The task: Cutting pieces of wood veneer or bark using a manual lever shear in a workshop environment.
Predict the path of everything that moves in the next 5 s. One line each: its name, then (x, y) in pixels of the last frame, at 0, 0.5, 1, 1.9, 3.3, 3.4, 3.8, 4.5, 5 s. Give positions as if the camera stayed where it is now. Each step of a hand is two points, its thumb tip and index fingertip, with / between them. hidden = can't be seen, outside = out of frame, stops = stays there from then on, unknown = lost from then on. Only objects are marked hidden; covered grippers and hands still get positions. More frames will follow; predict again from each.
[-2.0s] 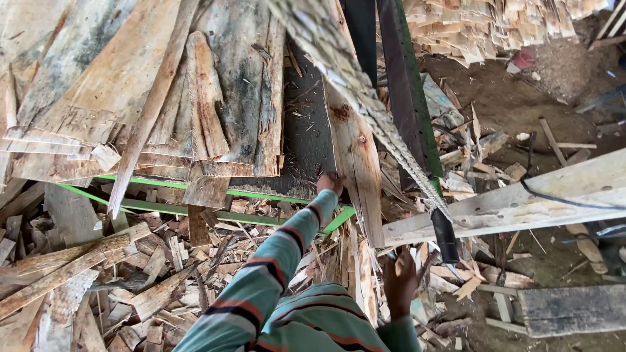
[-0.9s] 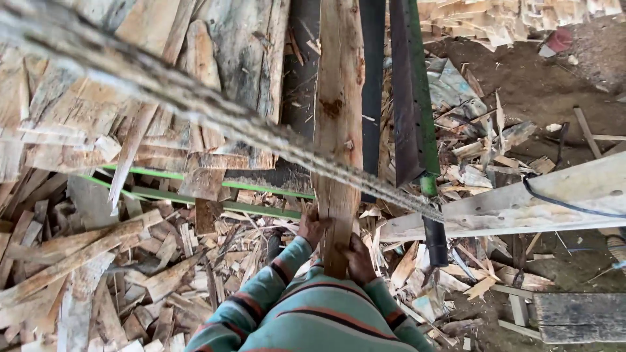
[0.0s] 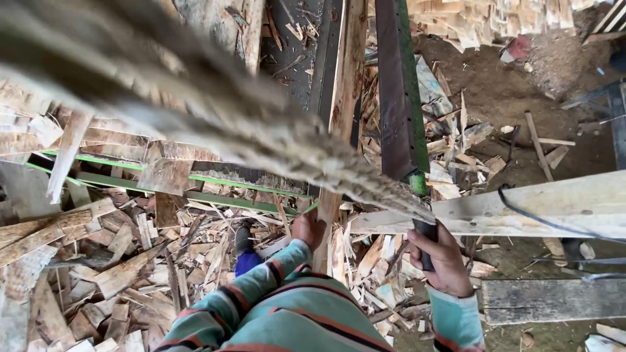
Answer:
wide wood veneer strip: (342, 112) (330, 173) (346, 129) (353, 132) (329, 91) (330, 84) (328, 74) (330, 113) (335, 124)
green shear lever blade with black handle: (401, 117) (400, 112) (399, 121) (391, 133) (396, 121) (395, 118) (397, 116) (396, 124) (402, 123)
left hand: (323, 222)/(318, 213) (320, 210)/(319, 196) (333, 202)/(327, 192) (339, 186)/(338, 180) (334, 191)/(310, 162) (328, 192)/(311, 167) (316, 176)/(313, 156) (308, 196)/(307, 187) (322, 204)/(321, 192)
right hand: (413, 233)/(415, 226) (409, 229)/(412, 211) (406, 235)/(411, 226) (388, 234)/(395, 228) (390, 229)/(398, 225) (391, 227)/(398, 225) (391, 228)/(400, 227) (393, 224)/(400, 222) (404, 221)/(408, 215)

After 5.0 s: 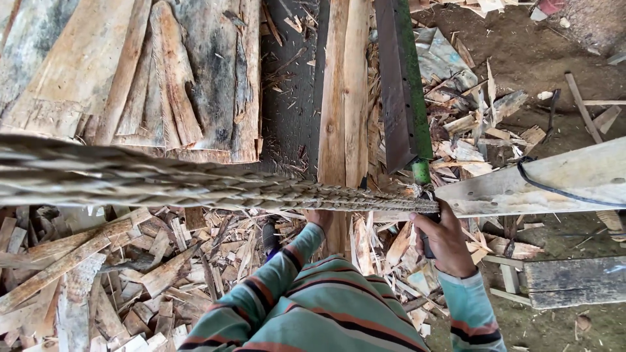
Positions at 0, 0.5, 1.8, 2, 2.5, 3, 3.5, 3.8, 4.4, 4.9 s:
wide wood veneer strip: (342, 117) (346, 116) (345, 120) (344, 120) (343, 118) (338, 113) (345, 130) stops
green shear lever blade with black handle: (405, 112) (428, 92) (399, 103) (394, 114) (371, 97) (373, 113) (432, 163) (443, 191) (429, 192) (380, 197)
left hand: (336, 200)/(334, 188) (328, 200)/(336, 193) (336, 177)/(338, 174) (337, 177)/(339, 173) (338, 169)/(338, 167) (335, 176)/(325, 168) (314, 217)/(302, 202) (315, 221)/(303, 204) (279, 211)/(270, 199) (261, 220)/(255, 209)
right hand: (412, 216)/(417, 208) (422, 218)/(425, 204) (397, 212)/(405, 202) (403, 219)/(411, 206) (407, 206)/(411, 199) (373, 229)/(383, 219) (405, 223)/(416, 214) (408, 227)/(416, 218) (397, 231)/(408, 217) (413, 214)/(403, 207)

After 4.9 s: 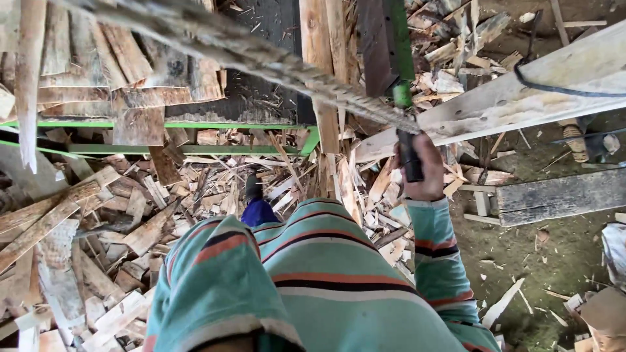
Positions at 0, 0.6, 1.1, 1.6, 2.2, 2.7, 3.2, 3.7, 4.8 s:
wide wood veneer strip: (321, 64) (339, 68) (313, 38) (286, 20) (171, 32) (172, 80) (183, 84) (193, 114) (174, 130)
green shear lever blade with black handle: (391, 68) outside outside outside outside outside (356, 49) (399, 13) outside
left hand: (251, 165)/(242, 155) (304, 123)/(301, 117) (271, 71)/(271, 70) (301, 46)/(301, 51) (202, 44)/(208, 39) (232, 82)/(233, 78) (238, 85)/(242, 83) (248, 105)/(250, 111) (222, 150)/(224, 143)
right hand: (411, 139)/(399, 134) (334, 154)/(354, 138) (344, 190)/(347, 174) (344, 218)/(342, 204) (374, 180)/(378, 173) (401, 153)/(399, 143) (372, 168)/(382, 159) (424, 129)/(430, 104) (362, 170)/(354, 170)

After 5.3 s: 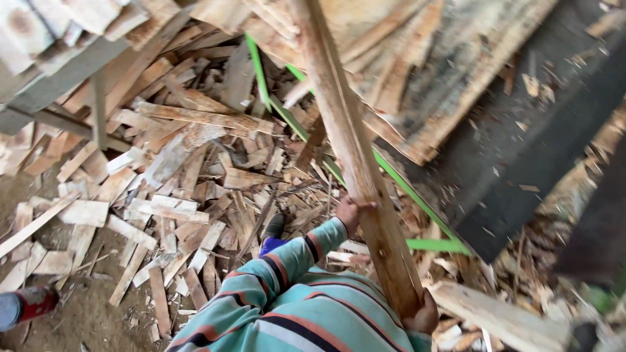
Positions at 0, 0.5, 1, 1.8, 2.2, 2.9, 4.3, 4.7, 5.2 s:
wide wood veneer strip: (350, 152) (174, 34) hidden hidden hidden hidden hidden hidden hidden
narrow wood veneer strip: (367, 44) (367, 44) (367, 44) (383, 41) (396, 61) (429, 101) (429, 129) (461, 147) (486, 224)
left hand: (372, 204)/(372, 196) (128, 70)/(142, 73) (254, 164)/(258, 162) (310, 99)/(308, 93) (327, 131)/(336, 133) (339, 162)/(343, 171) (353, 202)/(361, 203) (376, 228)/(384, 222) (384, 275)/(389, 274)
right hand: (430, 291)/(421, 283) (258, 71)/(269, 76) (277, 179)/(276, 171) (335, 216)/(336, 213) (347, 158)/(349, 152) (377, 182)/(377, 175) (336, 204)/(344, 207) (358, 234)/(371, 235) (384, 286)/(392, 279)

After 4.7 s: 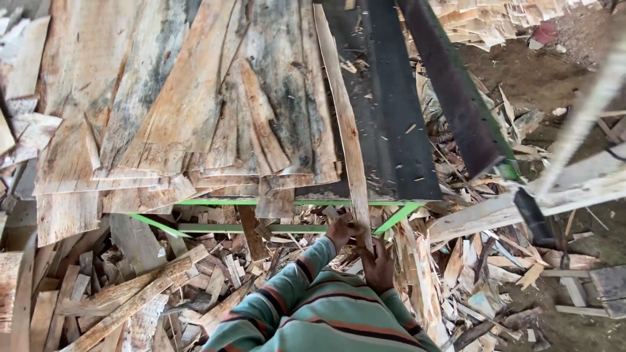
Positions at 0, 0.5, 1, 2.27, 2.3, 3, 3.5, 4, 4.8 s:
narrow wood veneer strip: (347, 127) (422, 152) (433, 154) (439, 154) (439, 154) (433, 156) (427, 152) (427, 149) (428, 143)
green shear lever blade with black handle: (469, 112) (469, 112) (469, 112) (469, 112) (469, 112) (474, 131) (470, 129) (470, 125) (448, 135)
left hand: (363, 230)/(363, 220) (404, 251)/(406, 246) (416, 251)/(416, 247) (430, 247)/(428, 239) (430, 247)/(428, 239) (430, 236)/(423, 228) (427, 229)/(420, 227) (427, 230)/(429, 224) (424, 210)/(421, 206)
right hand: (361, 249)/(368, 240) (414, 259)/(411, 248) (426, 259)/(425, 251) (443, 260)/(444, 248) (443, 260)/(445, 248) (521, 215)/(522, 206) (515, 208)/(519, 193) (515, 203)/(517, 191) (476, 214)/(482, 205)

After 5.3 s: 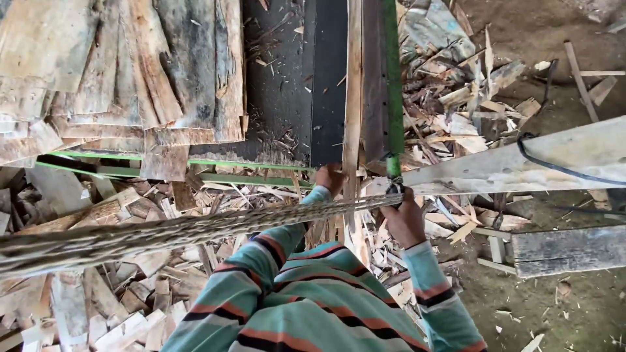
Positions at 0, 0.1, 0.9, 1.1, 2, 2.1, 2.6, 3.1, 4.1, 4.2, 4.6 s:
narrow wood veneer strip: (353, 112) (353, 112) (331, 89) (328, 82) (348, 103) (350, 101) (358, 109) (349, 104) (353, 124) (353, 125) (348, 137)
green shear lever blade with black handle: (383, 103) (387, 102) (382, 97) (383, 96) (400, 97) (404, 96) (407, 104) (376, 102) (409, 113) (417, 113) (417, 113)
left hand: (346, 175)/(342, 167) (349, 168)/(346, 165) (319, 174)/(313, 162) (326, 195)/(307, 161) (346, 193)/(344, 181) (349, 191)/(346, 178) (358, 186)/(356, 178) (353, 185)/(351, 177) (344, 174)/(345, 169) (336, 178)/(344, 177) (330, 128)/(334, 139)
right hand: (384, 203)/(395, 192) (386, 203)/(397, 193) (381, 207)/(392, 198) (382, 210)/(395, 200) (398, 207)/(410, 198) (399, 206)/(411, 197) (402, 205)/(411, 193) (376, 206)/(388, 197) (419, 198)/(410, 190) (405, 212)/(395, 204) (355, 234)/(357, 215)

